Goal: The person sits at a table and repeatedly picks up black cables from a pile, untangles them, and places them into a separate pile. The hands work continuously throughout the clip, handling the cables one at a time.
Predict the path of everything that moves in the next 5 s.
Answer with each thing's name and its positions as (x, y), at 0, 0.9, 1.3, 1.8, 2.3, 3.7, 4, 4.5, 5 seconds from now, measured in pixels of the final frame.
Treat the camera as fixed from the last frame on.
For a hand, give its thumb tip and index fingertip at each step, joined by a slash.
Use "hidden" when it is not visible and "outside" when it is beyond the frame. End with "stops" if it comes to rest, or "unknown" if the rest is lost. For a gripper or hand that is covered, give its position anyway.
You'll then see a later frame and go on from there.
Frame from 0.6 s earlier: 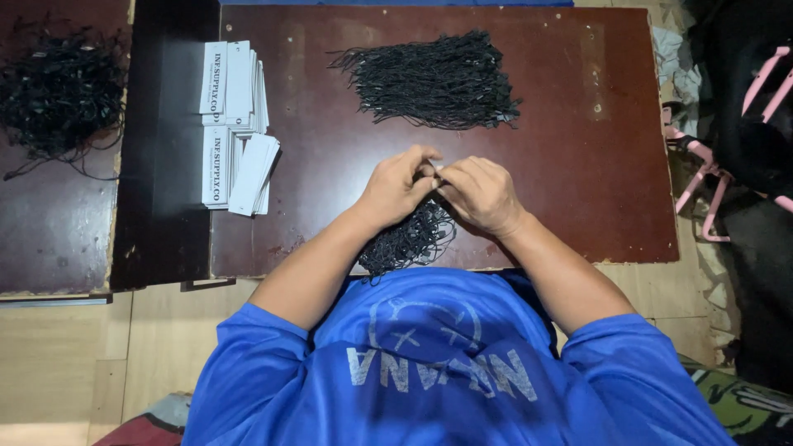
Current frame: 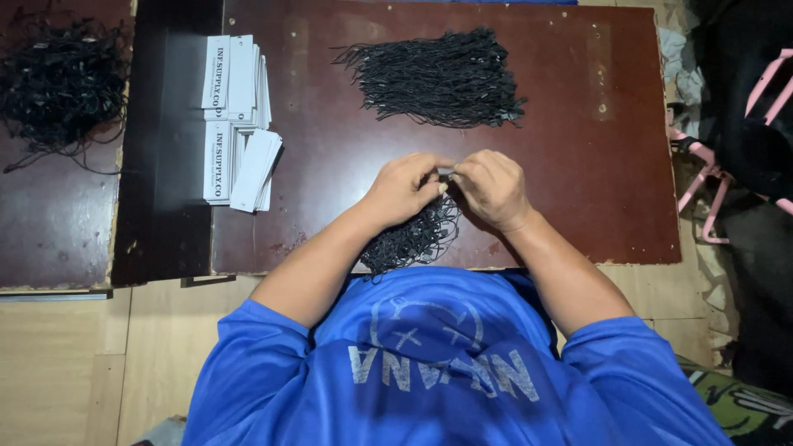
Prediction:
thin black cord: (447, 181) (460, 146) (464, 150) (461, 144) (452, 171) (441, 134) stops
tangled bunch of black cords: (409, 228) (407, 217) (403, 221) (408, 216) stops
left hand: (443, 185)/(452, 166) (416, 171)/(416, 167) (422, 185)/(425, 178) (408, 180)/(418, 175) (455, 196)/(451, 135) (366, 142)/(367, 143) (369, 145)/(371, 142) (409, 159)/(410, 149) (427, 175)/(432, 160)
right hand: (453, 170)/(457, 171) (515, 126)/(512, 130) (516, 125)/(512, 130) (519, 127)/(518, 131) (465, 163)/(467, 174) (518, 138)/(506, 135) (510, 141)/(501, 139) (474, 162)/(472, 159) (437, 193)/(436, 184)

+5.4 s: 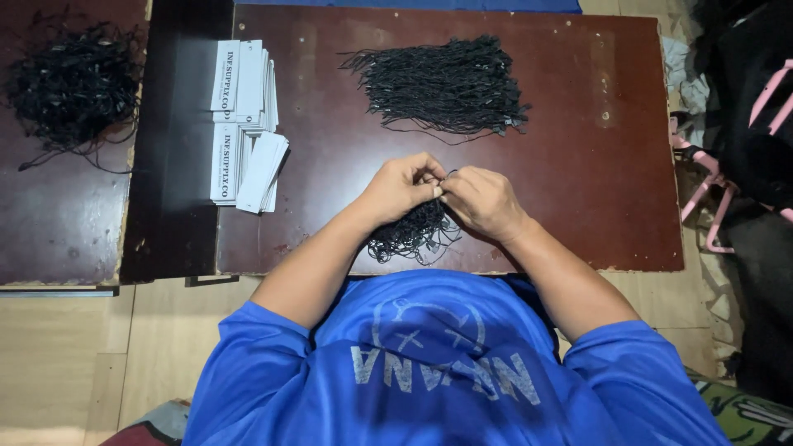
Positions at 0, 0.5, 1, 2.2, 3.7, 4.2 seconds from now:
thin black cord: hidden hidden hidden (447, 175) (444, 147) (445, 146)
left hand: (439, 191)/(444, 176) (401, 145)/(403, 136) (397, 149)/(404, 140) (441, 186)/(450, 164) (389, 145)/(382, 146) (382, 148)/(376, 145)
right hand: (442, 189)/(442, 188) (458, 169)/(461, 168) (447, 186)/(449, 181) (444, 190)/(442, 180) (504, 149)/(503, 144) (513, 145)/(508, 138)

